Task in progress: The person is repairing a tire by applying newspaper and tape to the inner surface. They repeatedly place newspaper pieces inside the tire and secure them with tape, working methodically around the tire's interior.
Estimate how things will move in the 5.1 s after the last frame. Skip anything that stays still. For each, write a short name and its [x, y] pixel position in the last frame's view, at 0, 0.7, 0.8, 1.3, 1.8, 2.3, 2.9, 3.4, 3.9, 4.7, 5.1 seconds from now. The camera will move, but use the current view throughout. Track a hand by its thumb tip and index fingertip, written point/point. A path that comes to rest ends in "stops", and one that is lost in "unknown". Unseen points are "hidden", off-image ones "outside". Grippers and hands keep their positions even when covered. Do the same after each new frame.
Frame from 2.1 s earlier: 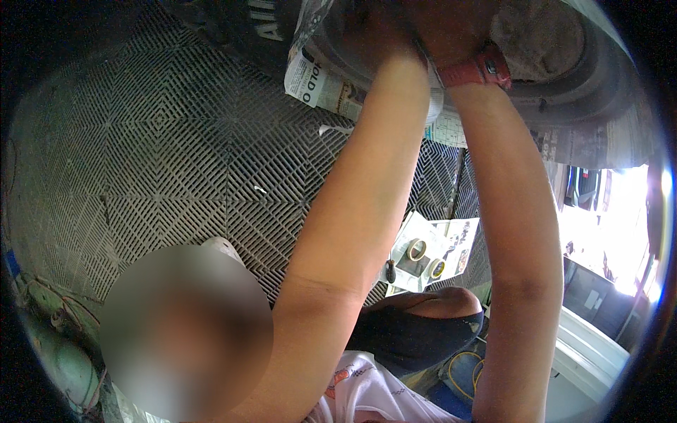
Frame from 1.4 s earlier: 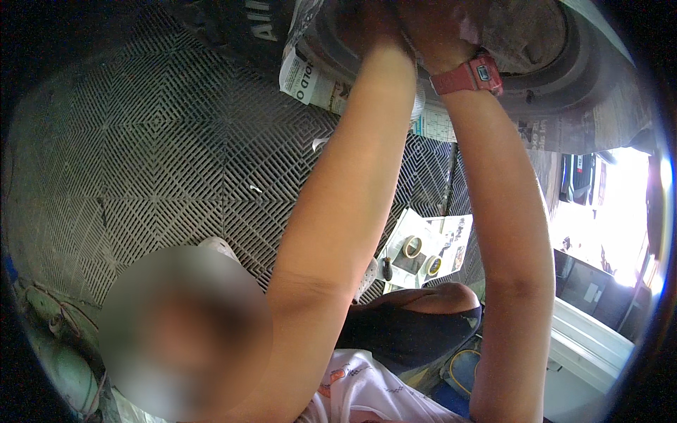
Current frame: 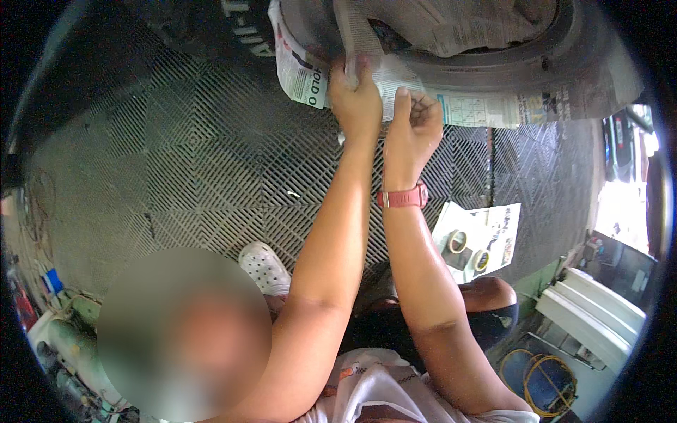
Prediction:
folded newspaper sheet: [383, 72] [371, 109] [380, 115] [407, 105] [422, 103] [416, 120] [383, 110] [381, 85] [393, 78] [366, 108] [360, 111]
left hand: [362, 57]/[350, 57] [359, 138]/[368, 137] [362, 147]/[370, 146] [290, 164]/[282, 154] [268, 15]/[275, 4] [287, 9]/outside [338, 42]/[332, 20] [348, 53]/[323, 45] [358, 55]/[346, 36] [378, 41]/[355, 26] [381, 34]/[344, 20]
right hand: [400, 89]/[405, 95] [345, 85]/[313, 90] [344, 91]/[320, 93] [368, 82]/[368, 76] [371, 86]/[378, 80] [361, 91]/[367, 86] [325, 113]/[310, 116] [406, 66]/[413, 59] [417, 57]/[425, 51] [379, 45]/[383, 37] [358, 13]/outside

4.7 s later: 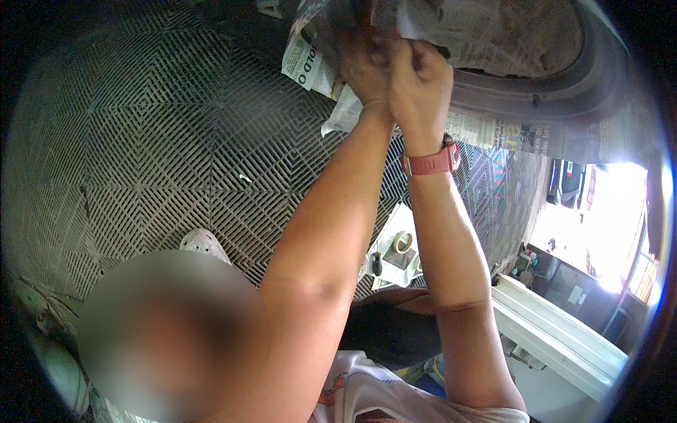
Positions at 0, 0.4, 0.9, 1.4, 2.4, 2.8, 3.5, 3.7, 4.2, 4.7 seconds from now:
folded newspaper sheet: [354, 100] [354, 103] [354, 101] [359, 101] [361, 100] [363, 100] [370, 108] [374, 108] [363, 106] [366, 114]
left hand: [385, 36]/[367, 15] [395, 31]/[362, 5] [392, 23]/[365, 0] [392, 22]/[367, 1] [393, 21]/outside [402, 27]/[378, 6] [414, 35]/[389, 16] [412, 30]/[389, 9] [399, 38]/[382, 22] [400, 45]/[375, 21]
right hand: [397, 42]/[399, 34] [394, 4]/outside [384, 1]/outside outside [375, 16]/outside [372, 30]/[384, 10] [390, 0]/outside [397, 13]/outside [378, 17]/outside [378, 2]/outside

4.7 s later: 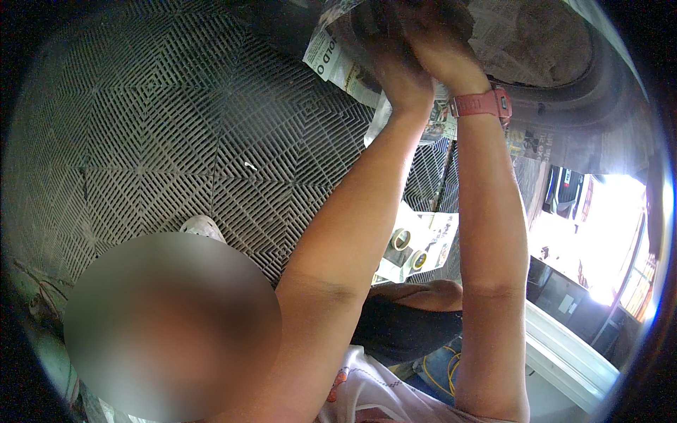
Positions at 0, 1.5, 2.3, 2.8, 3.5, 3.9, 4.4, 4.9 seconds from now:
folded newspaper sheet: [381, 111] [388, 117] [422, 119] [416, 112] [413, 100] [430, 111] [415, 87] [441, 58]
left hand: [418, 47]/[396, 22] [433, 57]/[398, 20] [426, 55]/[419, 41] [404, 49]/[395, 34] [379, 27]/[373, 20] [381, 14]/[366, 5] outside outside
right hand: [405, 4]/outside [420, 41]/[410, 19] [424, 63]/[425, 43] [416, 126]/[406, 135] [413, 142]/[425, 145] [458, 116]/[474, 127] [422, 128]/[449, 143] [431, 136]/[442, 134]

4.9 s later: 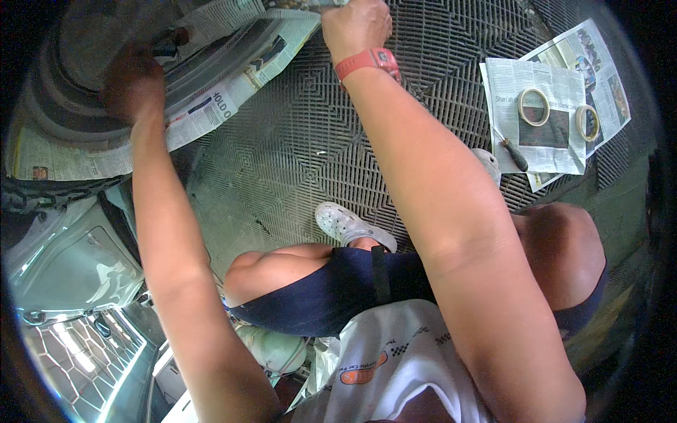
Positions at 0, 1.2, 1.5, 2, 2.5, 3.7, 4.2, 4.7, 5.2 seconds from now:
folded newspaper sheet: [222, 16] [279, 16] [304, 12] [284, 28] [268, 43] [210, 38] [223, 37] [236, 37] [247, 37]
left hand: [144, 52]/[140, 49] [239, 37]/[238, 21] [248, 34]/[252, 25] [240, 14]/[245, 10] [225, 35]/[230, 27] [211, 69]/[211, 50] [231, 70]/[223, 67] [247, 61]/[236, 59] [247, 58]/[232, 55]
right hand: [348, 2]/outside outside outside outside [258, 13]/[260, 4] [240, 8]/outside outside outside outside

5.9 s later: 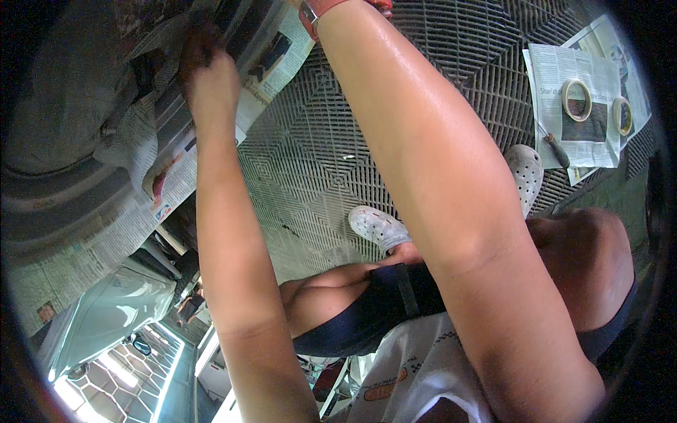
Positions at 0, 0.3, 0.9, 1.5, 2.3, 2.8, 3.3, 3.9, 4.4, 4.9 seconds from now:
folded newspaper sheet: [159, 21] [168, 25] [177, 18] [186, 6] [169, 18] [179, 18] [188, 7] [183, 8] [209, 6] outside
left hand: [209, 37]/[204, 29] [221, 49]/[214, 39] [222, 46]/[216, 26] [228, 45]/[214, 22] [228, 41]/[222, 30] [231, 36]/[231, 26] [246, 33]/[233, 9] [237, 30]/[236, 7] [285, 3]/outside [294, 6]/outside

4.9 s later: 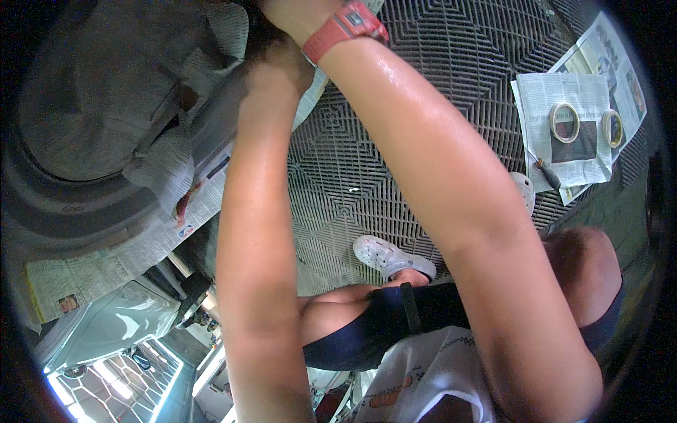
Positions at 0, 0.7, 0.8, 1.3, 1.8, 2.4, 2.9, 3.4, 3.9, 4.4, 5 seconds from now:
folded newspaper sheet: [217, 37] outside [223, 77] [215, 40] [215, 29] [209, 29] [219, 13] outside outside outside [210, 7]
left hand: [304, 53]/[290, 31] outside outside outside outside outside outside [225, 2]/outside [260, 83]/[235, 53] [237, 61]/[220, 49] [305, 62]/[277, 40]
right hand: outside [246, 10]/outside [232, 12]/outside [230, 20]/outside [255, 9]/[254, 5] [253, 10]/[247, 11] outside outside outside [206, 27]/[210, 23] [566, 117]/[559, 100]

